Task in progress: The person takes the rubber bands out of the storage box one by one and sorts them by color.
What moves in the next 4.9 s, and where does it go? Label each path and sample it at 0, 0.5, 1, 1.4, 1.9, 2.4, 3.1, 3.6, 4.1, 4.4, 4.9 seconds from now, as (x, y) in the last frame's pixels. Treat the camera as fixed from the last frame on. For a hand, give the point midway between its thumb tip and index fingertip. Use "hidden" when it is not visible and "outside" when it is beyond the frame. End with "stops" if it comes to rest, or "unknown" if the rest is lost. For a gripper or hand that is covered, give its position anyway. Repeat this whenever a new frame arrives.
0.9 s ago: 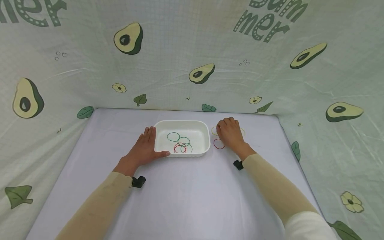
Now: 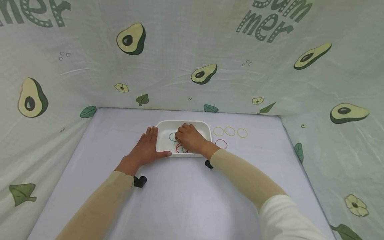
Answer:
red rubber band: (182, 150) (182, 150) (182, 150) (180, 146) (182, 143) (184, 139) (188, 130) (210, 125) (231, 131) (236, 138) (236, 143)
right hand: (178, 141) (176, 145) (176, 148) (178, 143) (183, 137) (187, 135) (193, 125) (216, 120) (240, 127) (244, 133) (244, 139)

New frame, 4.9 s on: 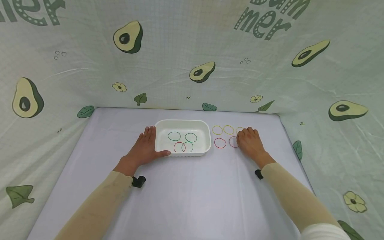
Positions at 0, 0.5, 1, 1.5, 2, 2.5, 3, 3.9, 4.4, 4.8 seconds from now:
red rubber band: (179, 147) (179, 147) (179, 147) (179, 147) (179, 147) (179, 147) (179, 147) (177, 141) (179, 135) (189, 130)
right hand: (243, 138) (242, 138) (235, 132) (203, 125) (181, 136) (179, 141) (178, 143) (180, 134) (182, 128) (192, 124)

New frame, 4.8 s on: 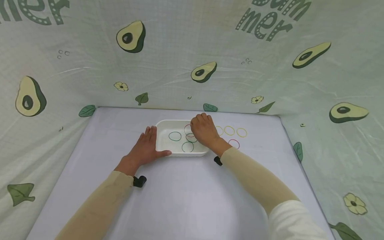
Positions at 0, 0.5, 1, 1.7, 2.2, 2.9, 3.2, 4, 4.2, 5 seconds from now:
red rubber band: (190, 130) (215, 126) (239, 134) (248, 143) stops
right hand: (193, 124) (221, 121) (246, 129) (256, 140) (256, 140) (212, 120) (192, 126) (184, 138) (181, 138) (177, 139)

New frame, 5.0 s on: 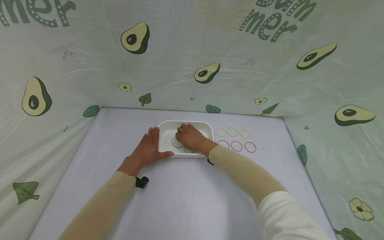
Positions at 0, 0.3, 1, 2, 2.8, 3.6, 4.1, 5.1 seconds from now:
green rubber band: (178, 142) (177, 142) (177, 142) (189, 133) (227, 133) (226, 157) stops
right hand: (180, 140) (178, 136) (179, 137) (195, 128) (234, 128) (234, 153) (234, 153) (221, 134)

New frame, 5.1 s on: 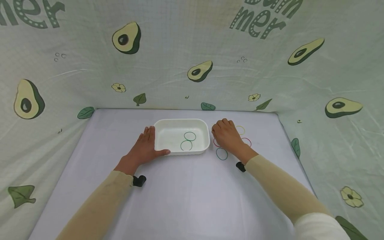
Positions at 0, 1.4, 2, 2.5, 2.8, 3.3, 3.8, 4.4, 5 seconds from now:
green rubber band: (186, 145) (186, 146) (181, 144) (180, 142) (179, 141) (177, 143) (177, 139) (183, 134) (195, 130)
right hand: (215, 131) (182, 142) (182, 137) (178, 137) (175, 138) (179, 137) (182, 131) (188, 128) (203, 123)

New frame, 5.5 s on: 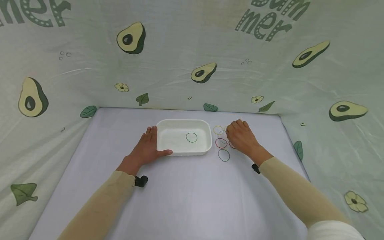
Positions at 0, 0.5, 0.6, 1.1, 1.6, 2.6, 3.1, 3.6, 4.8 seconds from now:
green rubber band: (224, 137) (239, 151) (240, 152) (239, 156) (239, 157) hidden hidden hidden hidden
right hand: (232, 132) (247, 147) (248, 148) (247, 153) (245, 148) (194, 133) (190, 133) (189, 135) (183, 136)

